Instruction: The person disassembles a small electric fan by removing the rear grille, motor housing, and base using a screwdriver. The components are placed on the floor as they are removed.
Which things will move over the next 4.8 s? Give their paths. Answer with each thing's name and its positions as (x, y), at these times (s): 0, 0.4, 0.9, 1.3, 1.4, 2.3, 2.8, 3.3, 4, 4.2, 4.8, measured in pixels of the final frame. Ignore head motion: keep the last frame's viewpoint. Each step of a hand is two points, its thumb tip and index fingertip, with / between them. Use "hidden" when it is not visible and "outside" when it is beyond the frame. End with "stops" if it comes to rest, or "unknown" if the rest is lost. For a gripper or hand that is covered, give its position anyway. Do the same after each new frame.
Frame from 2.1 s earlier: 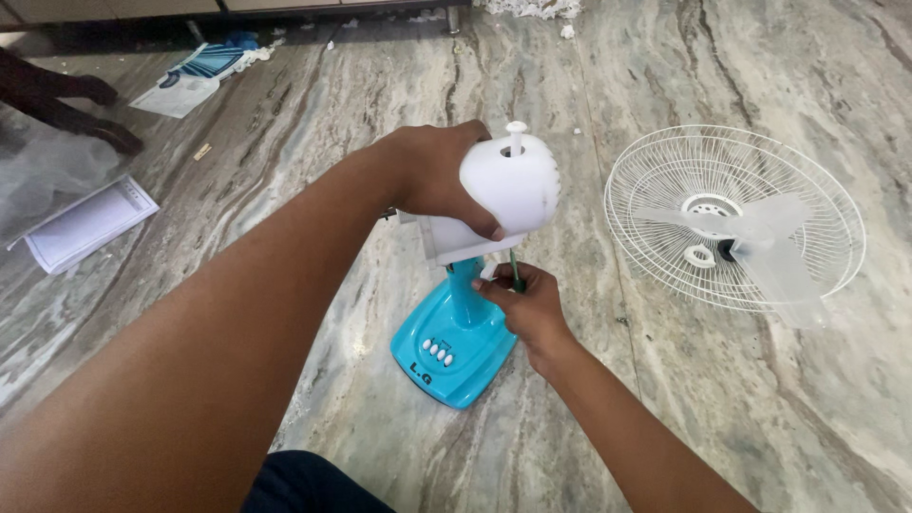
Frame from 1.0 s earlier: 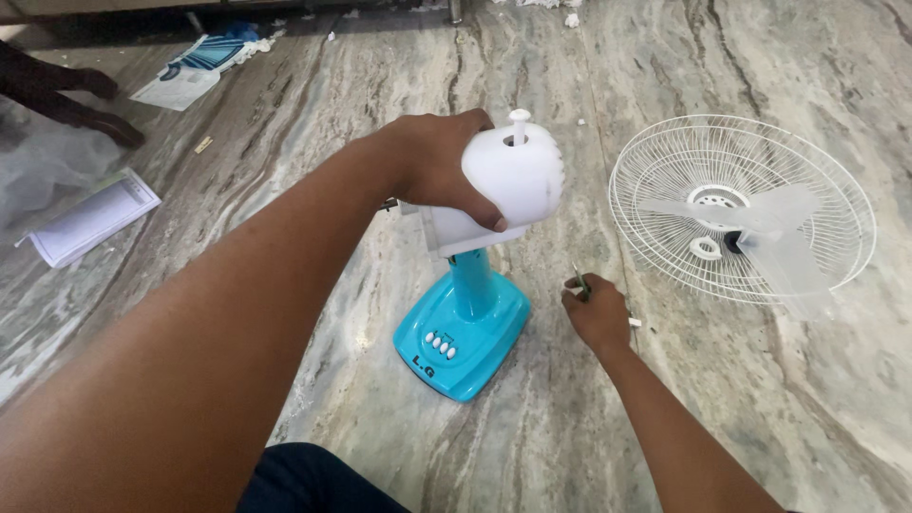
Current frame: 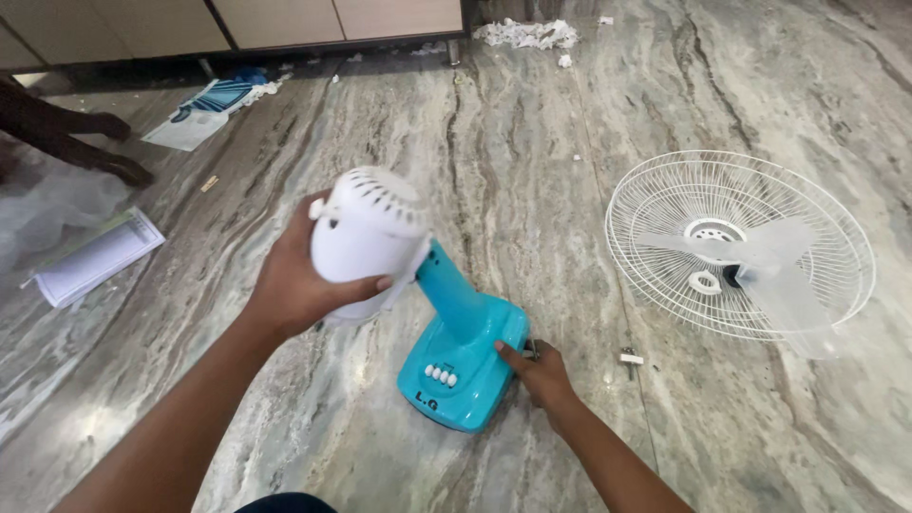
teal fan stand with white motor housing: (445, 288) (416, 278) (453, 313) (446, 308) (443, 306) (438, 320) (438, 327) (428, 307) (426, 323) (430, 318) (433, 317)
green-handled screwdriver: (527, 352) (534, 305) (565, 271) (534, 269) (535, 274) (515, 287) (505, 287) (421, 306) (405, 346) (401, 332) (386, 323)
left hand: (385, 288)/(340, 198) (322, 308)/(258, 252) (337, 357)/(313, 339) (336, 347)/(315, 330) (336, 343)/(316, 327) (334, 330)/(298, 335) (409, 365)/(400, 328) (403, 349)/(383, 327) (383, 373)/(380, 344) stops
right hand: (497, 344)/(523, 343) (493, 316)/(518, 302) (530, 300)/(562, 261) (518, 300)/(541, 268) (513, 315)/(539, 271) (515, 332)/(509, 281) (511, 324)/(499, 280) (438, 335)/(424, 305) (400, 354)/(404, 344) (385, 338)/(393, 332) (381, 322)/(385, 322)

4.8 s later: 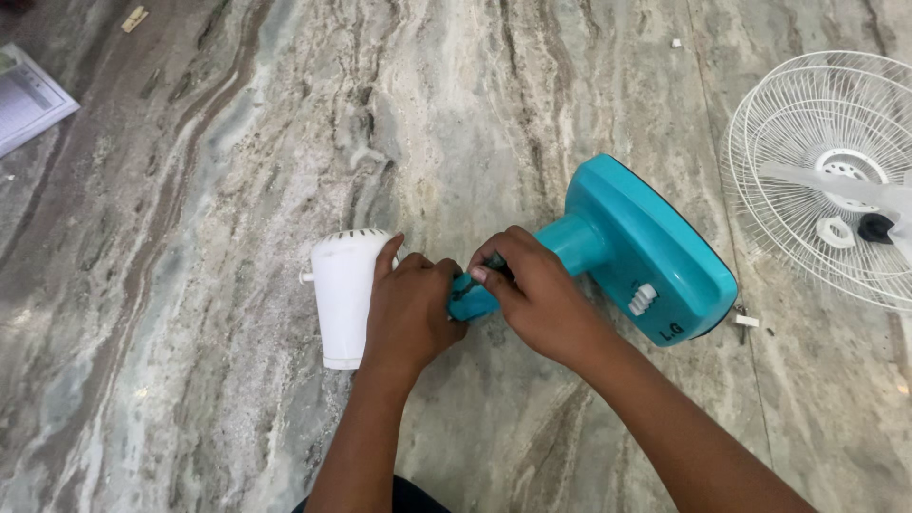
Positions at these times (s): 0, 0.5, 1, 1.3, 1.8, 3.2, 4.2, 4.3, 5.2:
teal fan stand with white motor housing: (527, 259) (526, 259) (521, 257) (512, 234) (519, 242) (516, 240) (515, 241) (518, 240) (504, 244)
green-handled screwdriver: (482, 274) (472, 270) (461, 264) (463, 270) (461, 274) (449, 265) (446, 267) (448, 264) (460, 266)
left hand: (460, 325)/(454, 289) (458, 325)/(452, 289) (463, 314)/(456, 277) (466, 288)/(459, 276) (457, 288)/(456, 275) (458, 304)/(449, 277) (467, 297)/(454, 278) (463, 300)/(450, 283) (466, 320)/(445, 286)
right hand: (477, 272)/(479, 271) (466, 264)/(469, 266) (452, 268)/(457, 242) (443, 272)/(455, 257) (452, 269)/(436, 253) (439, 268)/(435, 249) (433, 274)/(427, 249) (434, 265)/(430, 244) (475, 250)/(455, 229)

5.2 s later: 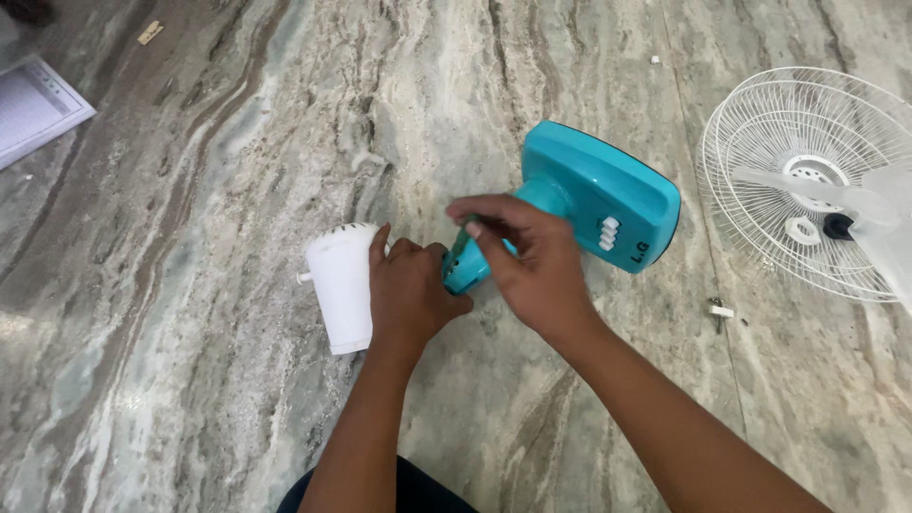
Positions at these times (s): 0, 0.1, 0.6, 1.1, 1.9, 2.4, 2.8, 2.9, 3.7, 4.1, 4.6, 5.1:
teal fan stand with white motor housing: (499, 235) (495, 250) (515, 251) (519, 229) (537, 234) (528, 222) (520, 227) (521, 224) (521, 225) (532, 235) (528, 242) (518, 232)
green-handled screwdriver: (460, 242) (493, 245) (565, 347) (549, 358) (546, 329) (551, 333) (584, 299) (578, 305) hidden hidden hidden (554, 225)
left hand: (465, 305)/(445, 274) (472, 311)/(449, 282) (474, 297)/(466, 279) (480, 285)/(477, 250) (502, 290)/(477, 268) (500, 282)/(473, 265) (511, 297)/(466, 246) (513, 297)/(471, 240) (422, 265)/(374, 261) (482, 293)/(454, 252) (480, 332)/(461, 280) (485, 302)/(457, 265)
right hand: (474, 228)/(456, 209) (518, 219)/(507, 195) (579, 308)/(563, 292) (538, 312)/(514, 301) (517, 336)/(505, 296) (542, 311)/(529, 276) (581, 285)/(585, 251) (586, 279)/(581, 251) (503, 260)/(496, 253) (504, 298)/(490, 255) (517, 286)/(496, 252) (500, 244)/(486, 226)

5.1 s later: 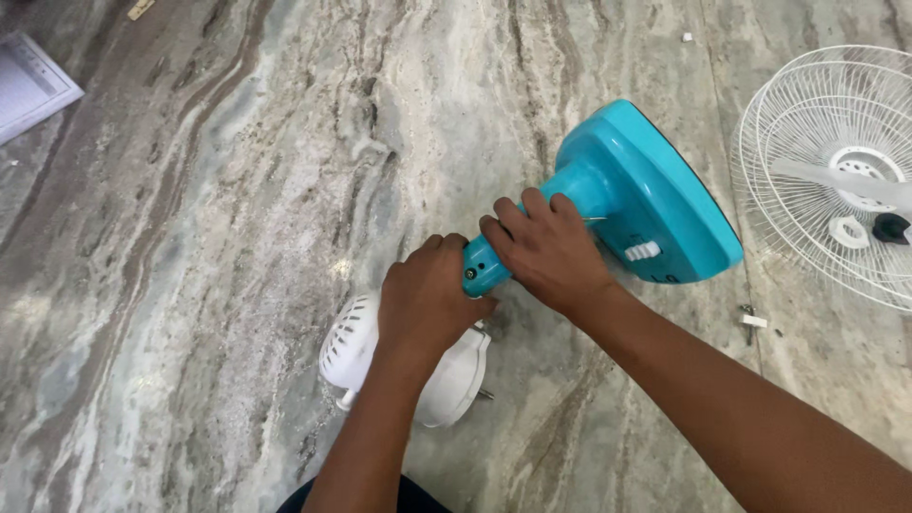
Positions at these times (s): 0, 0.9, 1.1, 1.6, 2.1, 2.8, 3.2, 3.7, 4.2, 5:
teal fan stand with white motor housing: (530, 232) (440, 201) (397, 202) (366, 227) (383, 210) (384, 209) (386, 212) (385, 210) (387, 212) (393, 207)
green-handled screwdriver: (570, 225) (508, 248) (524, 259) (503, 262) (492, 264) (496, 268) (494, 270) (484, 273) (477, 278) (462, 300)
left hand: (491, 306)/(463, 265) (439, 233)/(446, 255) (428, 217)/(439, 234) (412, 216)/(403, 218) (429, 219)/(424, 218) (404, 203)/(431, 219) (403, 201)/(433, 218) (405, 202)/(434, 218) (404, 205)/(431, 220) (412, 206)/(436, 222)
right hand: (510, 244)/(496, 224) (506, 257)/(499, 206) (524, 234)/(519, 225) (513, 255)/(505, 244) (497, 262)/(508, 252) (490, 265)/(505, 270) (487, 269)/(503, 271) (482, 278)/(484, 248) (495, 264)/(506, 254) (470, 290)/(489, 308)

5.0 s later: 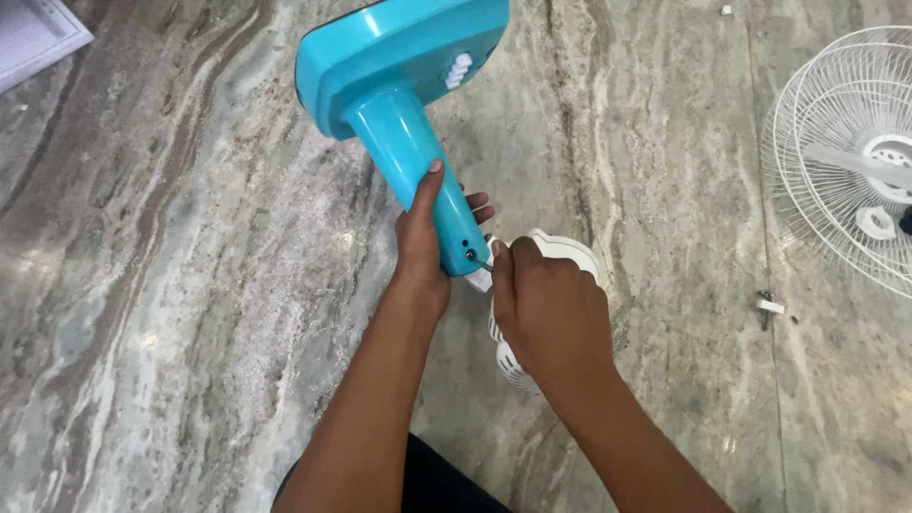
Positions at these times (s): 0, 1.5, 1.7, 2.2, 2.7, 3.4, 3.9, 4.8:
teal fan stand with white motor housing: (416, 168) (413, 175) (415, 171) (362, 193) (348, 196) (378, 188) (412, 194) (433, 205)
green-handled screwdriver: (487, 266) hidden (499, 243) (555, 377) (524, 324) (813, 288) (819, 221) (635, 287)
left hand: (438, 167)/(459, 187) (433, 165)/(450, 185) (437, 166)/(453, 185) (375, 169)/(396, 183) (356, 174)/(381, 180) (378, 179)/(415, 179) (452, 191)/(450, 199) (478, 204)/(489, 237)
right hand: (497, 256)/(514, 276) (492, 265)/(512, 262) (505, 244)/(517, 244) (533, 386)/(527, 357) (530, 336)/(532, 321) (787, 296)/(799, 299) (780, 223)/(765, 214) (614, 288)/(608, 283)

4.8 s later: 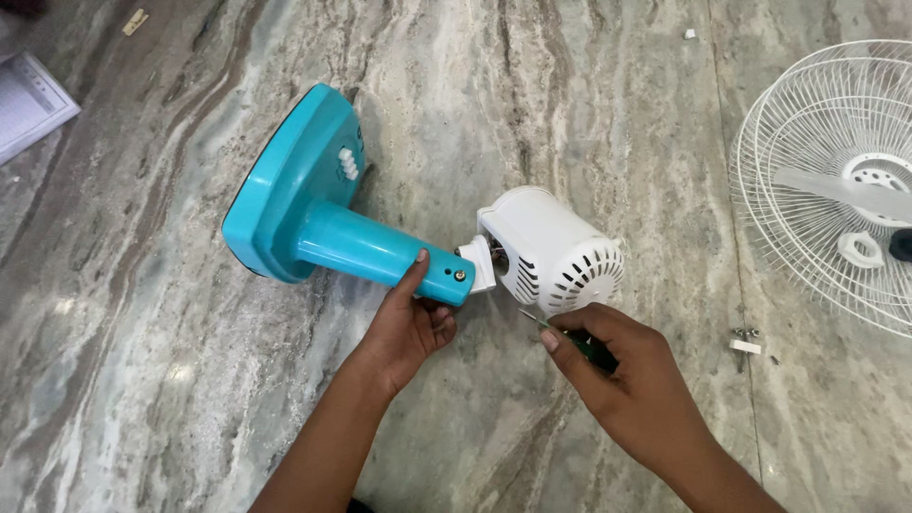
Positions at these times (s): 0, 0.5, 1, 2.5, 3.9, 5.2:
teal fan stand with white motor housing: (382, 255) (381, 250) (384, 246) (381, 246) (380, 242) (391, 234)
green-handled screwdriver: (573, 339) (567, 329) (461, 257) (711, 325) (620, 322) (593, 338)
metal pivot bolt: (460, 275) (459, 268) hidden hidden (717, 328) (717, 328)
left hand: (424, 253)/(444, 281) (428, 255)/(441, 279) (433, 250)/(447, 275) (426, 258)/(432, 274) (418, 254)/(428, 258) (429, 251)/(435, 277)
right hand: (548, 342)/(548, 333) (534, 345)/(543, 348) (457, 270)/(470, 261) (702, 339)/(707, 329) (587, 338)/(585, 319) (564, 366)/(567, 351)

